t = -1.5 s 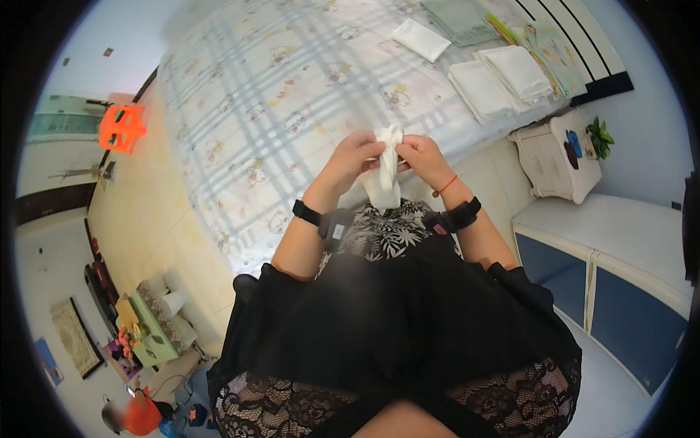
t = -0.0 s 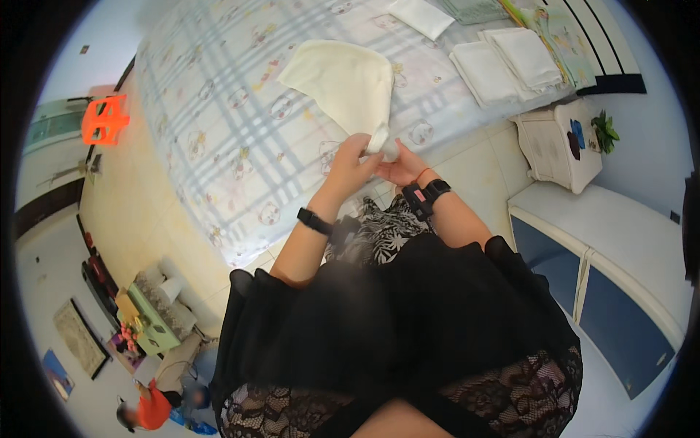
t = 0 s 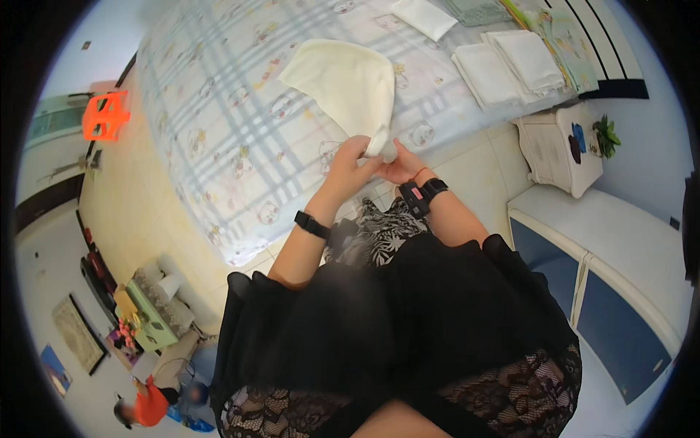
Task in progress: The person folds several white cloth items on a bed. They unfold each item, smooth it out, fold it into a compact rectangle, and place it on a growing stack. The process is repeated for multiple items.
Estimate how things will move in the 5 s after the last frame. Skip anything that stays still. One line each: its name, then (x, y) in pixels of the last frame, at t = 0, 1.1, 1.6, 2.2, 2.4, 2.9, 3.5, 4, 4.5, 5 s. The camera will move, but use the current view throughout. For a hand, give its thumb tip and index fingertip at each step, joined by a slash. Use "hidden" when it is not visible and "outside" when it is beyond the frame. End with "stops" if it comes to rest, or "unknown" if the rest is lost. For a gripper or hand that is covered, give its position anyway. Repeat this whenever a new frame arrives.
small cream pillowcase: (350, 88) (355, 133) (348, 117) (344, 109) (348, 94) (447, 62) (338, 132) (344, 136) (347, 132) (333, 133)
left hand: (376, 158)/(375, 146) (356, 191)/(358, 192) (319, 159)/(315, 157) (317, 150)/(317, 149) (303, 111)/(304, 109) outside (255, 140)/(251, 138) (300, 137)/(305, 124) (292, 116)/(288, 108) (347, 188)/(351, 181)
right hand: (389, 137)/(373, 143) (464, 163)/(465, 166) (404, 107)/(413, 88) (397, 128)/(400, 135) (407, 113)/(410, 126) (515, 99)/(505, 86) (351, 200)/(344, 194) (373, 171)/(384, 161) (403, 131)/(407, 132) (389, 133)/(393, 130)

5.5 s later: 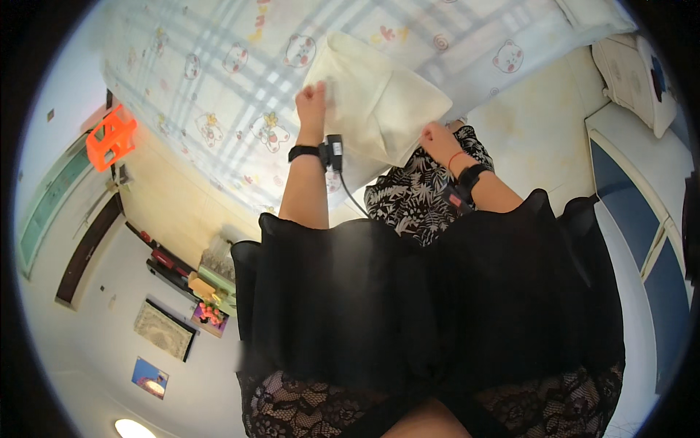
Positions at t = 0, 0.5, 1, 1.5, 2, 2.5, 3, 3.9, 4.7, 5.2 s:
small cream pillowcase: (372, 104) (375, 97) (372, 100) (411, 83) (484, 32) (467, 13) (453, 26) outside stops
left hand: (322, 86)/(314, 88) (331, 107)/(330, 107) (317, 110)/(323, 107) (348, 61)/(350, 51) (408, 42)/(393, 28) (450, 29)/(449, 32) (421, 44)/(406, 50) outside (536, 11)/(522, 12) outside
right hand: (419, 140)/(425, 139) (424, 122)/(428, 121) (406, 130)/(409, 136) (498, 88)/(489, 84) (536, 77)/(537, 74) (491, 42)/(489, 20) (515, 19)/(517, 1) (548, 58)/(550, 54) (563, 7)/(560, 2) unknown

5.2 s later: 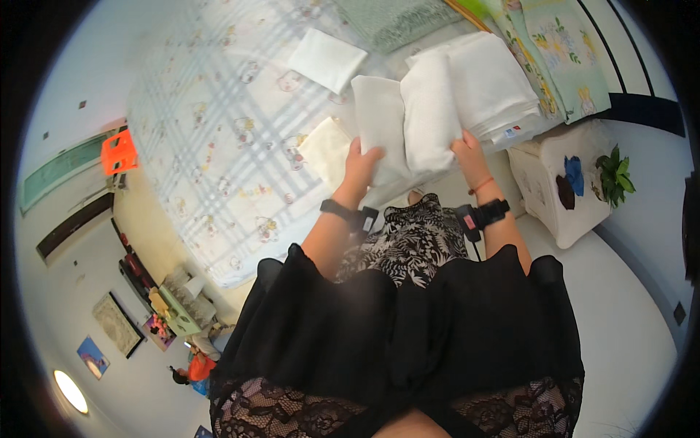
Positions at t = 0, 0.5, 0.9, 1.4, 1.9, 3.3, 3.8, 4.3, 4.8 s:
large white cloth: (405, 123) (308, 222) (272, 261) (273, 297) (238, 246) (230, 242) (228, 243) (229, 230) (244, 218)
left hand: (378, 151)/(372, 139) (268, 216)/(269, 198) (246, 251)/(246, 238) (251, 291)/(249, 280) (214, 255)/(211, 246) (236, 223)/(236, 213) (218, 239)/(218, 232) (203, 271)/(208, 268) (242, 261)/(243, 254)
right hand: (451, 141)/(443, 132) (374, 243)/(370, 232) (322, 275)/(321, 266) (314, 300)/(315, 293) (302, 262)/(304, 255) (283, 260)/(288, 259) (291, 246)/(296, 239) (327, 214)/(329, 207) (307, 232)/(313, 219)

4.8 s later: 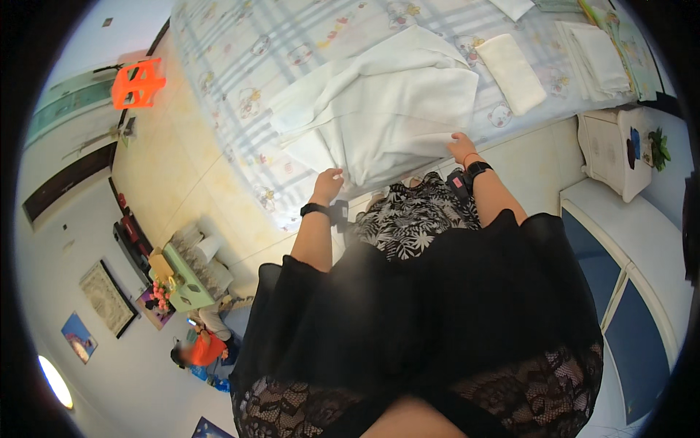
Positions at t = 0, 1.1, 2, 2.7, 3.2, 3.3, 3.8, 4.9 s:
large white cloth: (377, 109) (383, 112) (380, 112) (398, 78) (359, 85) (355, 82) (350, 97) (339, 144)
left hand: (342, 178)/(341, 170) (304, 165)/(298, 165) (325, 117)/(327, 109) (367, 172)/(375, 164) (387, 130)/(389, 129) (393, 127)/(390, 132) (285, 137)/(295, 123) (204, 116)/(213, 99)
right hand: (448, 145)/(452, 134) (459, 141)/(456, 144) (406, 183)/(398, 171) (437, 124)/(434, 118) (395, 136)/(392, 130) (385, 154)/(392, 150) (433, 111)/(426, 107) (540, 258)/(542, 236)

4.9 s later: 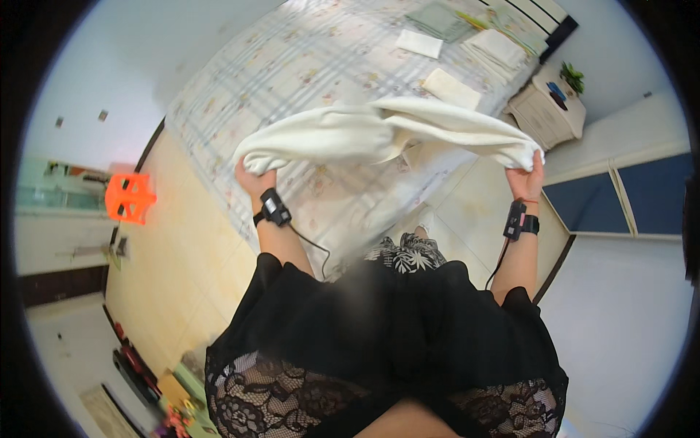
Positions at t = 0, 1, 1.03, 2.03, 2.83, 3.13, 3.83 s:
large white cloth: (377, 131) (368, 41) (365, 53) (349, 131) (347, 121) (324, 124) (371, 117)
left hand: (243, 154)/(251, 140) (184, 138)/(185, 114) (182, 147)/(183, 124) (418, 156)/(417, 144) (410, 173)/(409, 168) (414, 187)/(412, 179) (431, 148)/(428, 142)
right hand: (539, 152)/(529, 141) (571, 116)/(553, 99) (569, 120)/(551, 103) (447, 135)/(431, 134) (431, 104)/(420, 107) (382, 166)/(376, 163) (472, 90)/(464, 90)

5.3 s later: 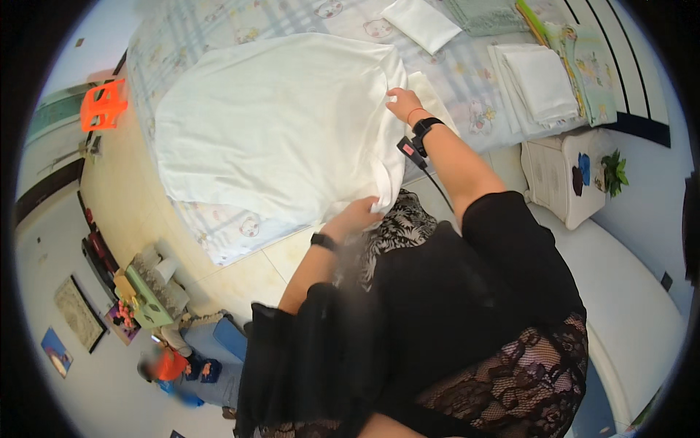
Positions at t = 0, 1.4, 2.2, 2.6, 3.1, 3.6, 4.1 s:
large white cloth: (287, 123) (271, 152) (247, 157) (252, 145) (275, 155) (282, 137) (244, 177)
left hand: (381, 216)/(379, 205) (366, 202)/(365, 191) (233, 195)/(236, 199) (206, 188)/(209, 190) (252, 205)/(250, 194) (258, 161)/(247, 155) (275, 216)/(278, 199)
right hand: (387, 104)/(387, 95) (363, 205)/(362, 203) (314, 226)/(311, 218) (331, 224)/(330, 219) (333, 221)/(332, 216) (340, 232)/(341, 231) (296, 235)/(299, 205)

